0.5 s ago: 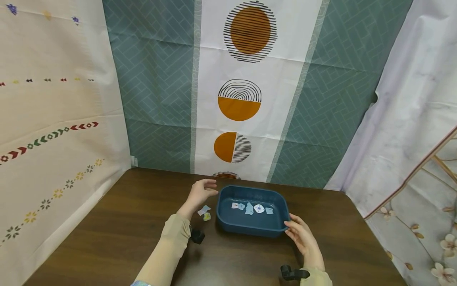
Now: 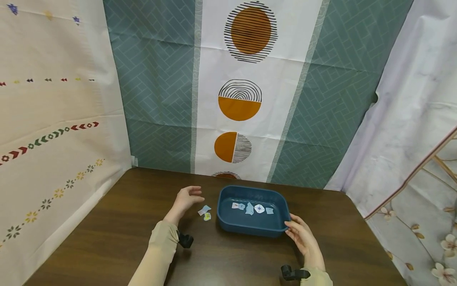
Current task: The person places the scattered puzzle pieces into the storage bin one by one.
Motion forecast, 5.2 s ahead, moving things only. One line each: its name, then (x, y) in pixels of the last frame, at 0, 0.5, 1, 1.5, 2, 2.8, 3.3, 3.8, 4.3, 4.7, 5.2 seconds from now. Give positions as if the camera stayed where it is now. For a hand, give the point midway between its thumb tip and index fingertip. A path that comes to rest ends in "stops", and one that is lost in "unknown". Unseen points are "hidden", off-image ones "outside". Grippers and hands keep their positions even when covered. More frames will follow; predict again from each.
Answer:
light blue puzzle piece with pale pink end: (204, 210) (204, 210) (205, 209) (205, 210) (205, 210) (201, 208) (200, 210) (203, 202) (219, 192) (238, 197) (262, 207)
left hand: (200, 194) (197, 203) (198, 210) (200, 213) (199, 213) (196, 212) (196, 212) (198, 204) (214, 195) (234, 199) (258, 208)

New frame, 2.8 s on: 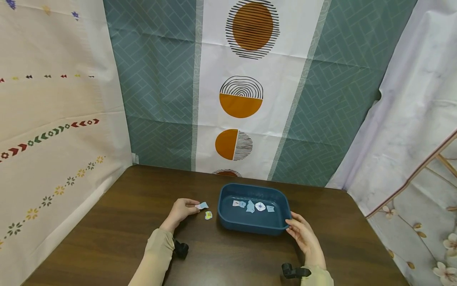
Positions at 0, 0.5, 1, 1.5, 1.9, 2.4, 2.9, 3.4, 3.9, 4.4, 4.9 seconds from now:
light blue puzzle piece with pale pink end: (201, 206) (201, 207) (204, 199) (219, 190) (239, 195) (263, 205) (272, 215) (271, 220) stops
left hand: (196, 209) (196, 210) (199, 201) (215, 192) (234, 196) (259, 206) (268, 214) (269, 220) (269, 222) (269, 222) (264, 216)

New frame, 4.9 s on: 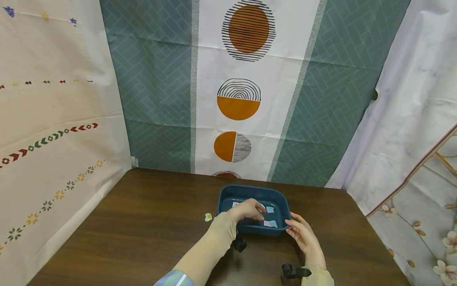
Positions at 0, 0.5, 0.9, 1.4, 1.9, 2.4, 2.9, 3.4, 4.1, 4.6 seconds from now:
small yellow-green puzzle piece: (208, 217) (208, 217) (208, 217) (208, 217) (208, 217) (208, 216) (208, 217) (205, 210) stops
left hand: (263, 217) (250, 204) (232, 192) (214, 195) (209, 207) (207, 216) (207, 219) (204, 213) (203, 211) (203, 208)

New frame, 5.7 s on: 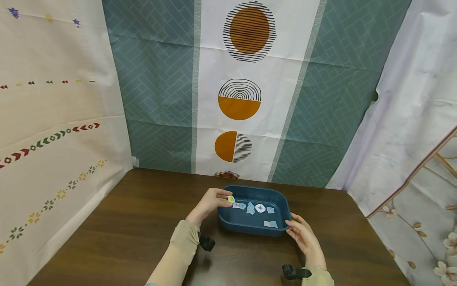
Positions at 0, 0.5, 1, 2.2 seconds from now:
small yellow-green puzzle piece: (231, 199) (251, 207) (259, 216) (258, 222)
left hand: (230, 200) (250, 209) (259, 217) (257, 224)

